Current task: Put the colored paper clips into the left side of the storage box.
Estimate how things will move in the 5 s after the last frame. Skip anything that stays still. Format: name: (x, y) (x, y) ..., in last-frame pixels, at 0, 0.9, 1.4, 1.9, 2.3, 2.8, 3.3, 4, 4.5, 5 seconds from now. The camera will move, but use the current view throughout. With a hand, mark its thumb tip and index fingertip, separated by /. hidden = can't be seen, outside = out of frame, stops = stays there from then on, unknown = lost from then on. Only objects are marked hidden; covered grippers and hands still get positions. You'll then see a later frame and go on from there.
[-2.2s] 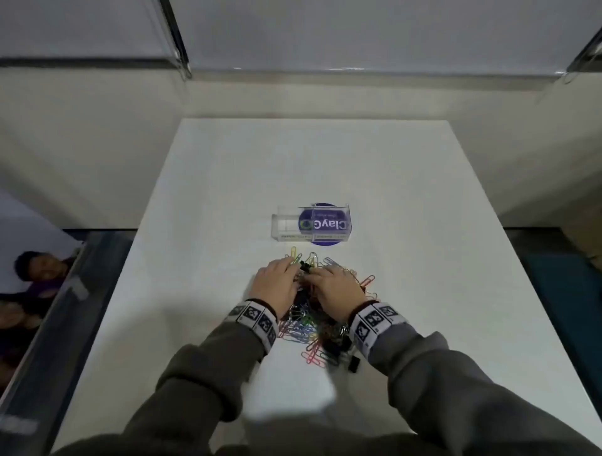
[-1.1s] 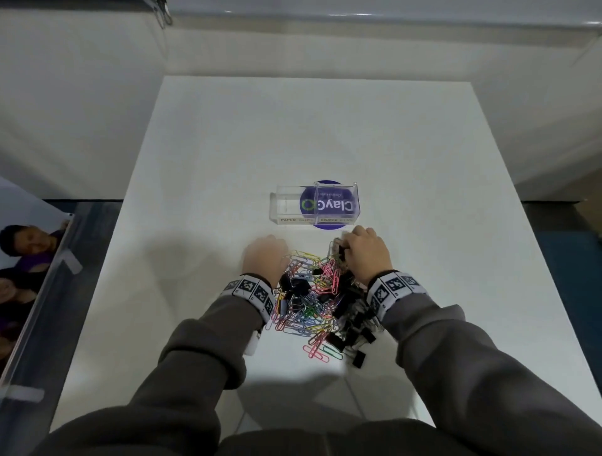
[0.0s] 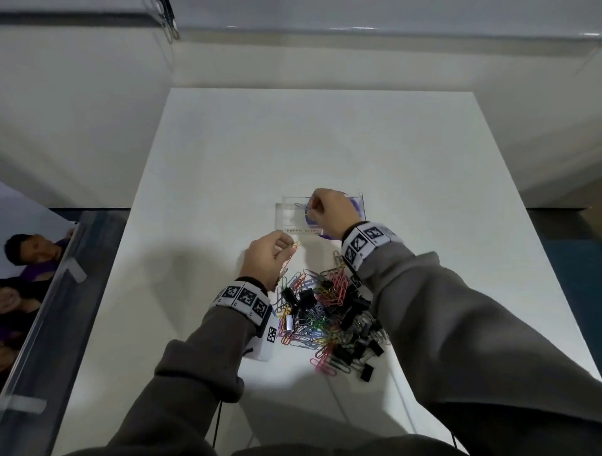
green paper clip: hidden hidden (266, 283) (278, 278) (272, 280) (304, 216) (294, 218) hidden hidden hidden
blue paper clip: hidden hidden hidden (261, 313) (261, 313) (261, 313) (261, 313) (263, 309) (273, 313) (279, 310)
left hand: (293, 247)/(292, 245) (277, 227)/(287, 225) (261, 288)/(266, 280) (271, 282)/(273, 274) (261, 281)/(264, 279) (303, 216)/(304, 215) (264, 286)/(268, 283) (260, 308)/(262, 307) (276, 316)/(275, 309) (278, 311)/(278, 307)
right hand: (313, 211)/(311, 211) (324, 245)/(314, 247) (295, 292)/(293, 281) (307, 259)/(310, 260) (297, 273)/(298, 270) (330, 234)/(324, 236) (303, 228)/(298, 231) (320, 298)/(316, 289) (299, 299)/(293, 297) (306, 232)/(309, 238)

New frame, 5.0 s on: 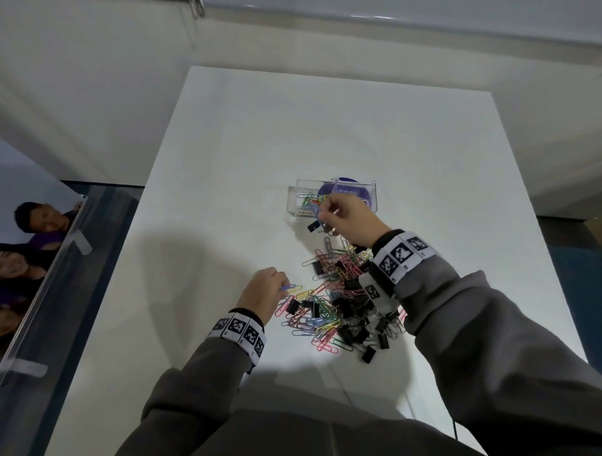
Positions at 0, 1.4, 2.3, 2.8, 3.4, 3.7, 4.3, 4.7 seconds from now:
black binder clip: (314, 227) (306, 250) (286, 273) (285, 260) stops
blue paper clip: (288, 287) (296, 238) hidden hidden hidden hidden hidden hidden
left hand: (286, 288)/(286, 285) (306, 232)/(311, 241) (290, 261)/(284, 272) (286, 239)/(284, 248) (310, 249)/(306, 250) (317, 195)/(314, 190) (290, 274)/(292, 276) (294, 313)/(296, 294)
right hand: (321, 212)/(323, 218) (330, 241)/(333, 249) (320, 187)/(312, 186) (318, 247)/(333, 240) (331, 261)/(331, 261) (339, 250)/(339, 251) (324, 180)/(320, 183) (316, 253)/(309, 255)

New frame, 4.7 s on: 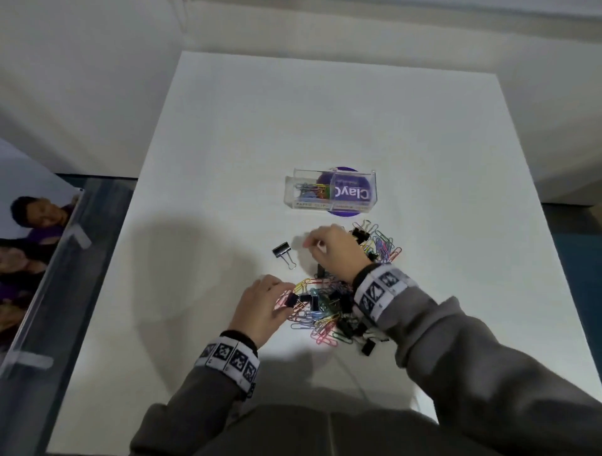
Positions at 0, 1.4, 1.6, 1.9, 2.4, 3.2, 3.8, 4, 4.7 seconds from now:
black binder clip: (292, 300) (251, 266) stops
black binder clip: (314, 303) (313, 301) (304, 282) (300, 237) (301, 231) stops
bunch of pink paper clips: hidden (283, 299) (281, 298) (280, 299) (284, 303) (283, 300) (302, 194) (317, 186) hidden
left hand: (292, 307)/(294, 288) (294, 308)/(284, 283) (285, 306)/(283, 285) (286, 305)/(278, 286) (286, 308)/(288, 296) (283, 300)/(285, 295) (305, 196)/(307, 192) (316, 193)/(320, 186) (305, 335)/(305, 293)
right hand: (314, 246)/(307, 249) (309, 308)/(314, 288) (298, 291)/(308, 279) (299, 246)/(306, 236) (300, 298)/(296, 290) (312, 177)/(313, 180) (329, 180)/(314, 179) (337, 184)/(321, 188) (316, 335)/(314, 303)

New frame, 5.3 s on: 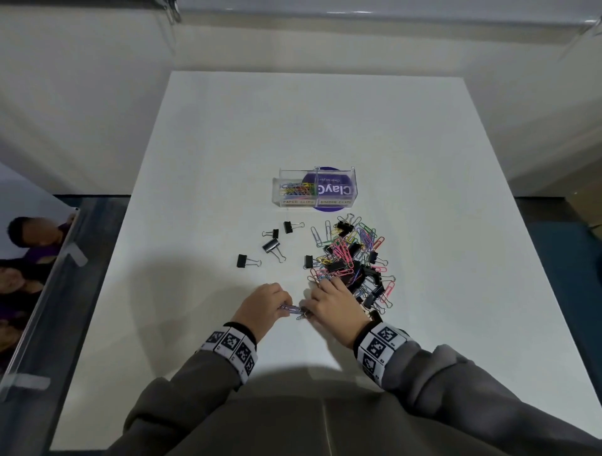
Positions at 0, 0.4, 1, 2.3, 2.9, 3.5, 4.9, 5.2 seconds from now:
bunch of blue and pink paper clips: (292, 309) (290, 306) (298, 180) hidden hidden hidden hidden hidden
left hand: (289, 311)/(288, 305) (286, 303)/(284, 298) (293, 179)/(298, 178) (304, 324)/(290, 296) (285, 305)/(284, 303) (250, 204)/(256, 209) (318, 220)/(316, 218) (310, 265)/(310, 255)
right hand: (312, 322)/(316, 319) (323, 309)/(325, 305) (342, 269)/(340, 270) (308, 317)/(309, 288) (315, 298)/(320, 300) (306, 308)/(312, 295) (342, 223)/(337, 215) (356, 238)/(349, 233)

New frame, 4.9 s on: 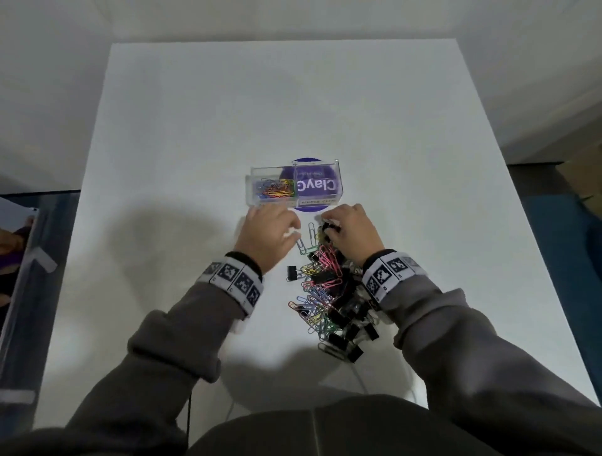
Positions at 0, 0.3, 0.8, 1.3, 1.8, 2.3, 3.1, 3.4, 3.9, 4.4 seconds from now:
bunch of yellow paper clips: hidden hidden (353, 245) (354, 247) (355, 250) (356, 253) (285, 183) (275, 187) stops
left hand: (300, 229)/(297, 225) (294, 278)/(294, 266) (290, 245)/(307, 229) (298, 241)/(301, 241) (303, 225)/(301, 236) (315, 234)/(312, 235) (259, 231)/(270, 234) (288, 274)/(297, 273) (306, 265)/(313, 251) (252, 261)/(257, 253)
right hand: (328, 227)/(321, 218) (344, 243)/(337, 237) (363, 240)/(358, 235) (363, 244)/(360, 242) (347, 245)/(333, 245) (350, 257)/(350, 257) (292, 182)/(288, 180) (285, 185)/(276, 181) (339, 276)/(329, 263) (354, 265)/(359, 257)

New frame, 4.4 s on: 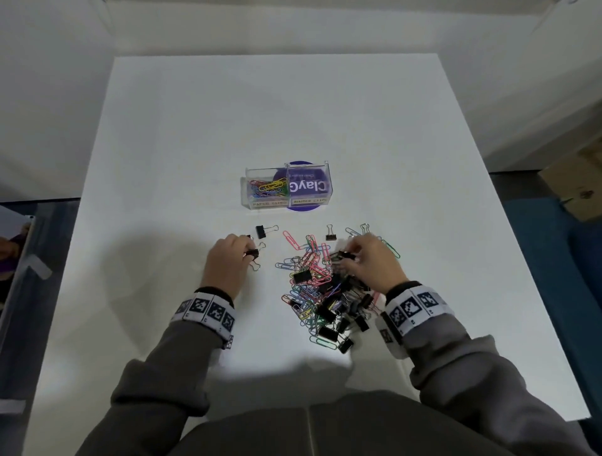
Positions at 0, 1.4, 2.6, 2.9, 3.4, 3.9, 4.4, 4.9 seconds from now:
small black binder clip: (331, 237) (331, 237) (331, 237) (331, 237) (331, 237) (331, 237) (334, 234) (320, 218)
bunch of purple paper clips: hidden (373, 254) (343, 215) (280, 161) (266, 186) hidden hidden hidden
left hand: (246, 257)/(251, 250) (266, 251)/(284, 246) (301, 245)/(301, 242) (286, 250)/(284, 253) (258, 206)/(257, 204) (273, 191)/(272, 179) (322, 247)/(336, 232) (356, 249)/(364, 238)
right hand: (343, 260)/(348, 253) (377, 242)/(388, 244) (345, 221)/(342, 209) (285, 166)/(279, 159) (279, 183)/(271, 187) (362, 219)/(351, 214) (376, 245)/(363, 234) (382, 250)/(382, 251)

